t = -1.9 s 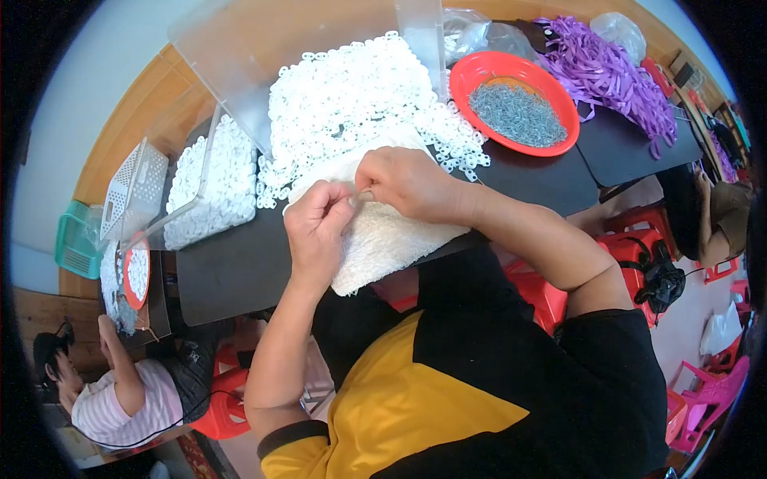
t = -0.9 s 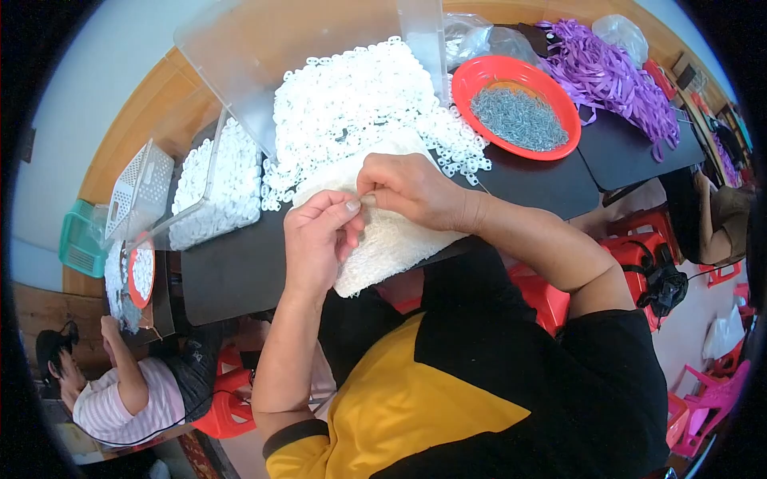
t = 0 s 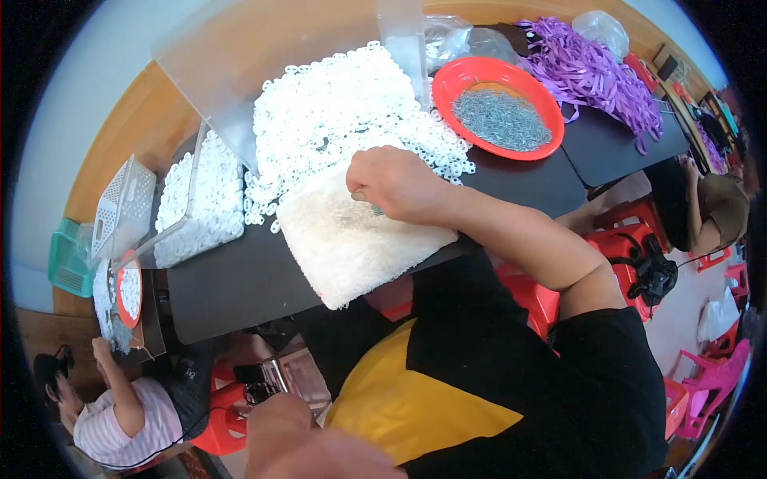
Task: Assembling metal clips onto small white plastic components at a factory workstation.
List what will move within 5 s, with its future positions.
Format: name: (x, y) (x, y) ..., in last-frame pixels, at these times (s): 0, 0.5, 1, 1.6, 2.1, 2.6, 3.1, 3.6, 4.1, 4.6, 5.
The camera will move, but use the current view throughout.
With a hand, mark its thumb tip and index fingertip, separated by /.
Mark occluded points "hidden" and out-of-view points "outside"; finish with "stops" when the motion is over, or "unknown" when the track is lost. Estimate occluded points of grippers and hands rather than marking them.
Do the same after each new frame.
small white plastic component: hidden hidden hidden hidden hidden hidden hidden hidden (328, 169) (332, 203) (332, 203)
left hand: outside (373, 254)/(363, 250) (350, 145)/(342, 131) (335, 191)/(334, 177) (323, 429)/(319, 426) (323, 415)/(320, 415) (303, 383)/(303, 387) (339, 169)/(337, 158) (329, 177)/(327, 169) (335, 168)/(332, 163) (322, 173)/(322, 167)
right hand: (362, 192)/(360, 188) (372, 185)/(371, 180) (376, 167)/(379, 161) (375, 169)/(378, 164) (381, 171)/(380, 168) (381, 173)/(380, 169) (378, 175)/(379, 172) (371, 177)/(373, 173) stops

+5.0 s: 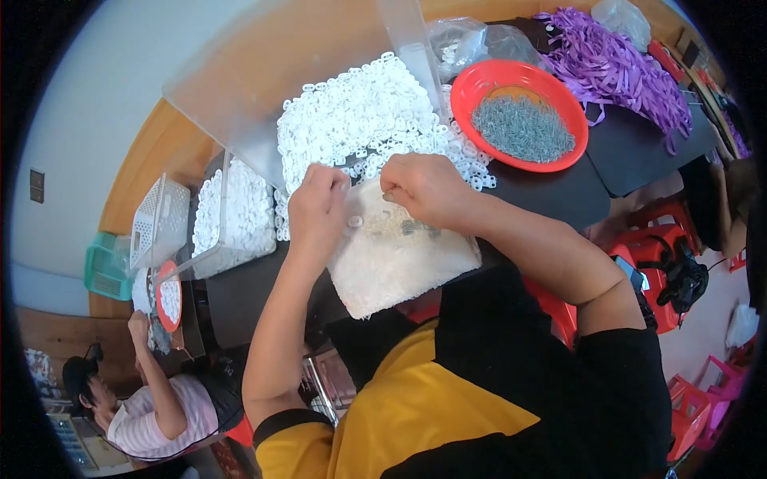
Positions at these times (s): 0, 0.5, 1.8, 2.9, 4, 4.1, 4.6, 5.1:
small white plastic component: (346, 183) (341, 241) (350, 212) (346, 198) (349, 201) (351, 201) (347, 197) (350, 204)
left hand: (343, 192)/(342, 187) (336, 247)/(335, 239) (347, 210)/(345, 206) (344, 203)/(342, 193) (348, 205)/(349, 203) (349, 205)/(352, 208) (343, 203)/(347, 206) (350, 207)/(353, 214)
right hand: (391, 194)/(391, 190) (388, 193)/(390, 188) (354, 196)/(353, 192) (363, 195)/(362, 190) (365, 196)/(364, 191) (367, 195)/(365, 190) (366, 196)/(360, 186) (373, 207)/(363, 196)

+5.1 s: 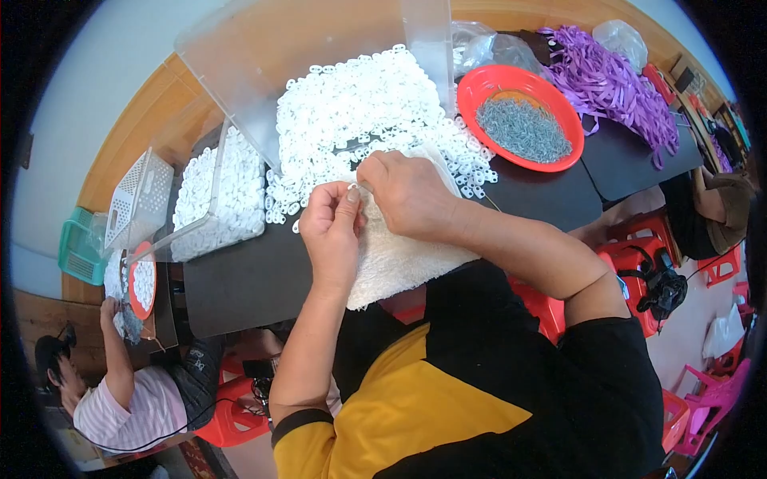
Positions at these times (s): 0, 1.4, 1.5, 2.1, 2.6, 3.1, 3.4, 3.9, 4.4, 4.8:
small white plastic component: hidden hidden hidden hidden hidden (346, 181) (350, 191) (352, 197) (356, 200) (356, 209)
small white plastic component: (354, 187) (317, 184) (317, 184) (341, 183) (341, 184) (352, 189) hidden hidden hidden hidden
left hand: (353, 190)/(355, 197) (314, 187)/(316, 185) (315, 187)/(317, 185) (336, 185)/(340, 188) (336, 187)/(339, 189) (349, 189)/(345, 180) (361, 197)/(347, 175) (366, 200)/(351, 180) (368, 207)/(351, 188) (371, 215)/(353, 201)
right hand: (376, 193)/(368, 180) (359, 203)/(361, 194) (359, 197)/(362, 188) (359, 167)/(358, 168) (356, 173)/(357, 171) (357, 173)/(356, 174) (359, 180)/(359, 181) (357, 184)/(362, 194) (356, 188)/(368, 201) (358, 203)/(373, 212)

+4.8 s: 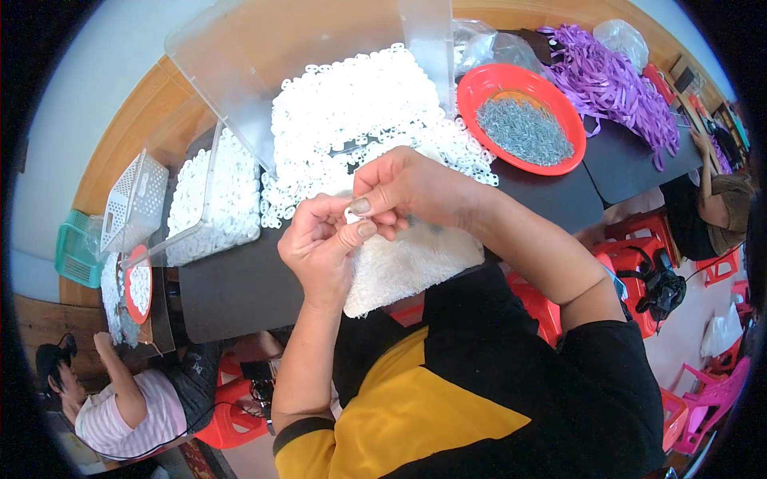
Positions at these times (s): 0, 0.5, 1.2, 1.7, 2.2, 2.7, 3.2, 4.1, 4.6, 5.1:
small white plastic component: (352, 216) (351, 223) (348, 225) (349, 220) (161, 189) hidden hidden hidden hidden hidden
left hand: (368, 222)/(350, 206) (372, 227)/(347, 215) (374, 226)/(347, 219) (363, 228)/(342, 215) (143, 186)/(127, 174) (371, 387)/(373, 380) (336, 405)/(334, 408) (641, 449)/(643, 427) (642, 464)/(658, 444) outside
right hand: (355, 209)/(370, 218) (354, 217)/(368, 225) (354, 222)/(371, 226) (357, 167)/(362, 177) (349, 153)/(361, 157) (372, 173)/(374, 169) (376, 182)/(378, 184) (379, 166)/(379, 163) (368, 174)/(366, 171) (377, 174)/(375, 171)

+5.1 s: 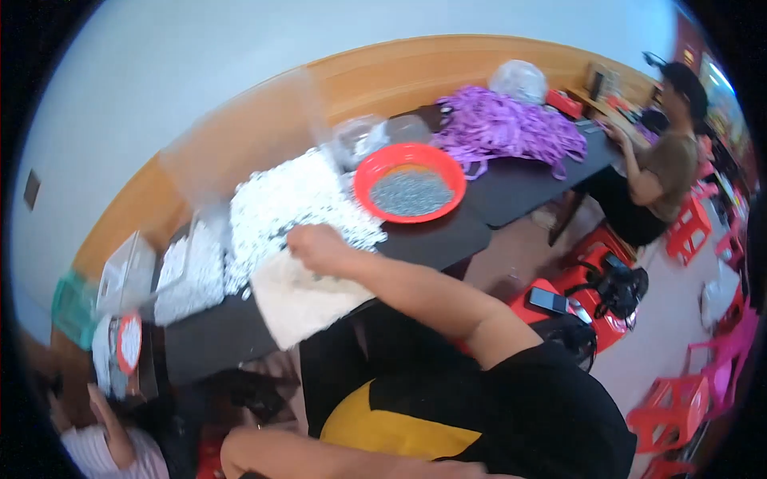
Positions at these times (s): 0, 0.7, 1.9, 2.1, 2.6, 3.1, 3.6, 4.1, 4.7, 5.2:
left hand: outside outside (271, 282)/(277, 282) (273, 284)/(279, 284) (270, 296)/(263, 288) (270, 258)/(266, 253) (270, 273)/(265, 271) (276, 280)/(276, 274) (273, 267)/(276, 266) (274, 261)/(277, 261)
right hand: (298, 254)/(296, 252) (282, 265)/(277, 263) (287, 281)/(279, 275) (288, 279)/(279, 277) (288, 275)/(288, 272) (290, 268)/(289, 266) (289, 258)/(288, 254) stops

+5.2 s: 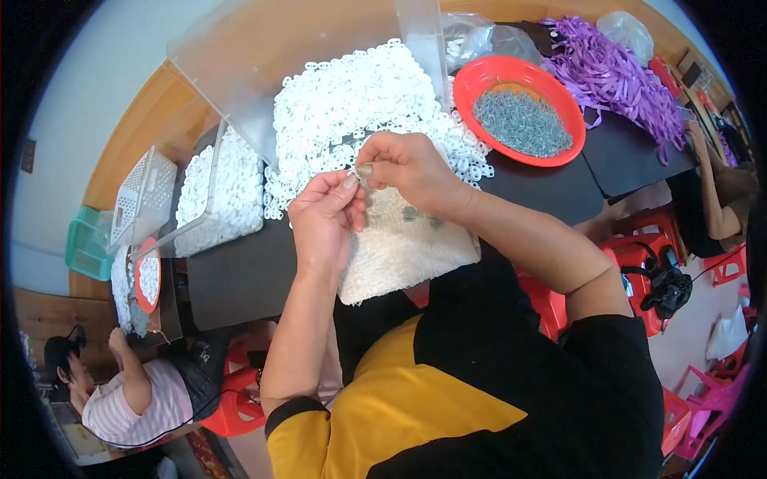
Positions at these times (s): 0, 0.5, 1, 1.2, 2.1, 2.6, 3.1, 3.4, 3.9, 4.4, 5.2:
left hand: (351, 178)/(354, 178) (350, 177)/(354, 180) (349, 181)/(354, 183) (346, 181)/(351, 183) (350, 181)/(352, 185) (356, 185)/(355, 191) (355, 189)/(354, 196) (355, 184)/(355, 191) (349, 187)/(349, 190) (339, 186)/(343, 192) (349, 185)/(350, 191)
right hand: (370, 173)/(364, 170) (372, 172)/(365, 167) (371, 178)/(365, 173) (370, 173)/(364, 167) (375, 171)/(372, 173) (372, 173)/(372, 176) (373, 180)/(370, 180) (374, 167)/(368, 162) outside (356, 337)/(331, 317) (377, 158)/(377, 152)

